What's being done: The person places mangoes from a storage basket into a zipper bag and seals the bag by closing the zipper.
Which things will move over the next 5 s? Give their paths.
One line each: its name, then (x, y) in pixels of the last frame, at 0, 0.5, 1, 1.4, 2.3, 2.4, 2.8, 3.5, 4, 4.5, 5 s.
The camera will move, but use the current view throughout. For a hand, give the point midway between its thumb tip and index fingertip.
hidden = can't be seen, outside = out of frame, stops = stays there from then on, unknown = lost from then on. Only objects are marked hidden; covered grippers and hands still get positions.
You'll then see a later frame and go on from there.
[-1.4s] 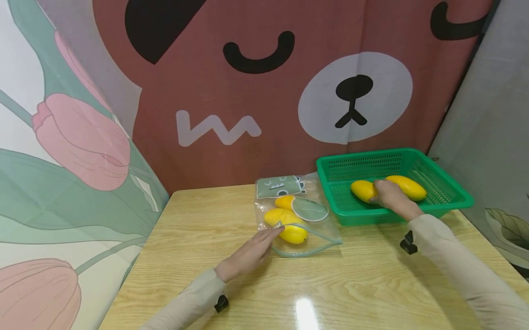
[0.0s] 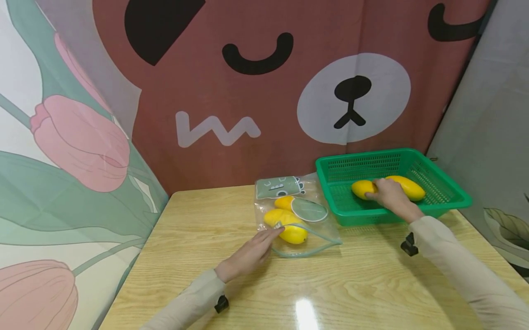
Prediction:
yellow mango: (366, 190) (367, 190) (367, 189) (369, 189) (369, 186) (368, 186) (367, 185) (365, 184) (363, 182) (361, 182) (359, 181)
right hand: (373, 195) (373, 193) (373, 185) (370, 185) (372, 183) (372, 183) (371, 182) (373, 181) (370, 180) stops

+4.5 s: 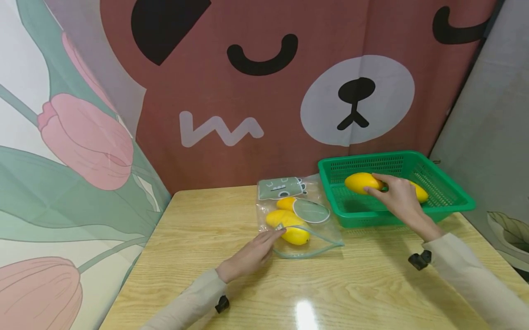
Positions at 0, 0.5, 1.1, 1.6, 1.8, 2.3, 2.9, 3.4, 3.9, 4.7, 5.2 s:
yellow mango: (364, 183) (361, 183) (359, 184) (356, 188) (355, 189) (352, 191) (350, 195) (344, 201) (341, 207) (336, 215) (332, 223)
right hand: (371, 182) (370, 183) (368, 185) (365, 189) (365, 190) (363, 191) (362, 196) (357, 202) (354, 208) (349, 217) (345, 224)

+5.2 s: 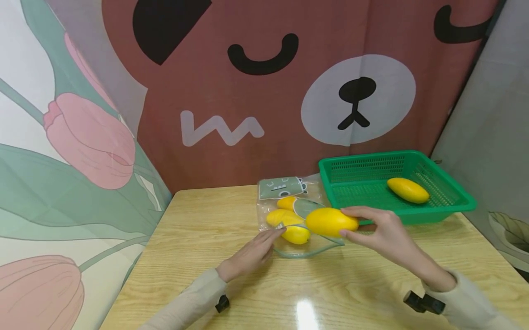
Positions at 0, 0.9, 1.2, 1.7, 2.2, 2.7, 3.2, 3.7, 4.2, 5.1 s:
yellow mango: (331, 223) (320, 236) (317, 240) (313, 246) (311, 249) (310, 248) (310, 248) (309, 248) (307, 248) (304, 248)
right hand: (345, 223) (330, 235) (326, 238) (322, 246) (318, 249) (317, 249) (315, 249) (313, 251) (311, 251) (307, 253)

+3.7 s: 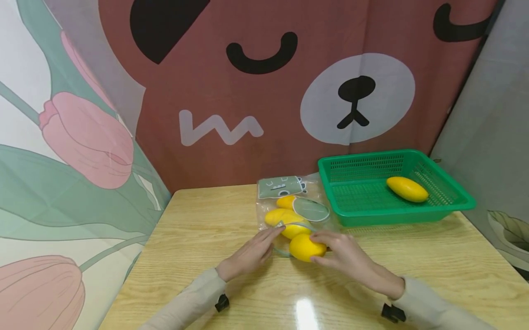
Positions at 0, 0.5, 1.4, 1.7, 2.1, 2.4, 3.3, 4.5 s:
yellow mango: (308, 247) (307, 247) (304, 248) (303, 248) (303, 248) (302, 245) (299, 242) (297, 239)

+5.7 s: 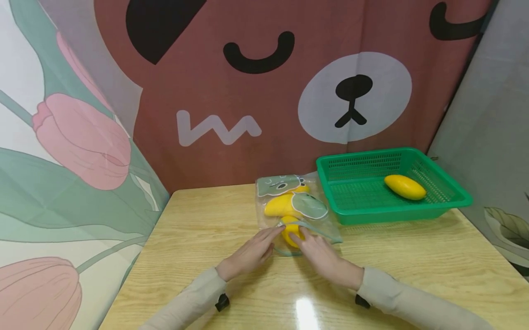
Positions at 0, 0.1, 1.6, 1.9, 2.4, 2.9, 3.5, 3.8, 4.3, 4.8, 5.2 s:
right hand: (303, 241) (304, 241) (312, 245) (309, 248) (309, 251) (310, 253) (309, 251) (311, 249) (312, 242) (316, 235) (320, 230)

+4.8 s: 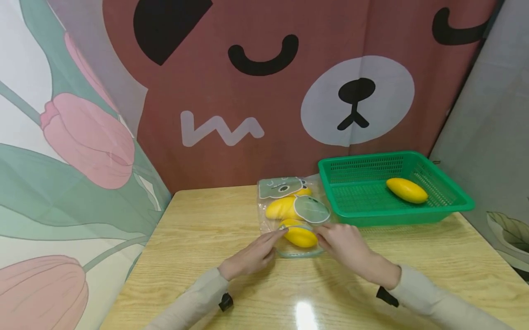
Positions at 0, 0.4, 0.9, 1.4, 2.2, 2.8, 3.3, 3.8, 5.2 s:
right hand: (318, 237) (322, 232) (327, 226) (332, 219) (338, 210) (343, 205) (351, 200) (358, 196) (371, 192)

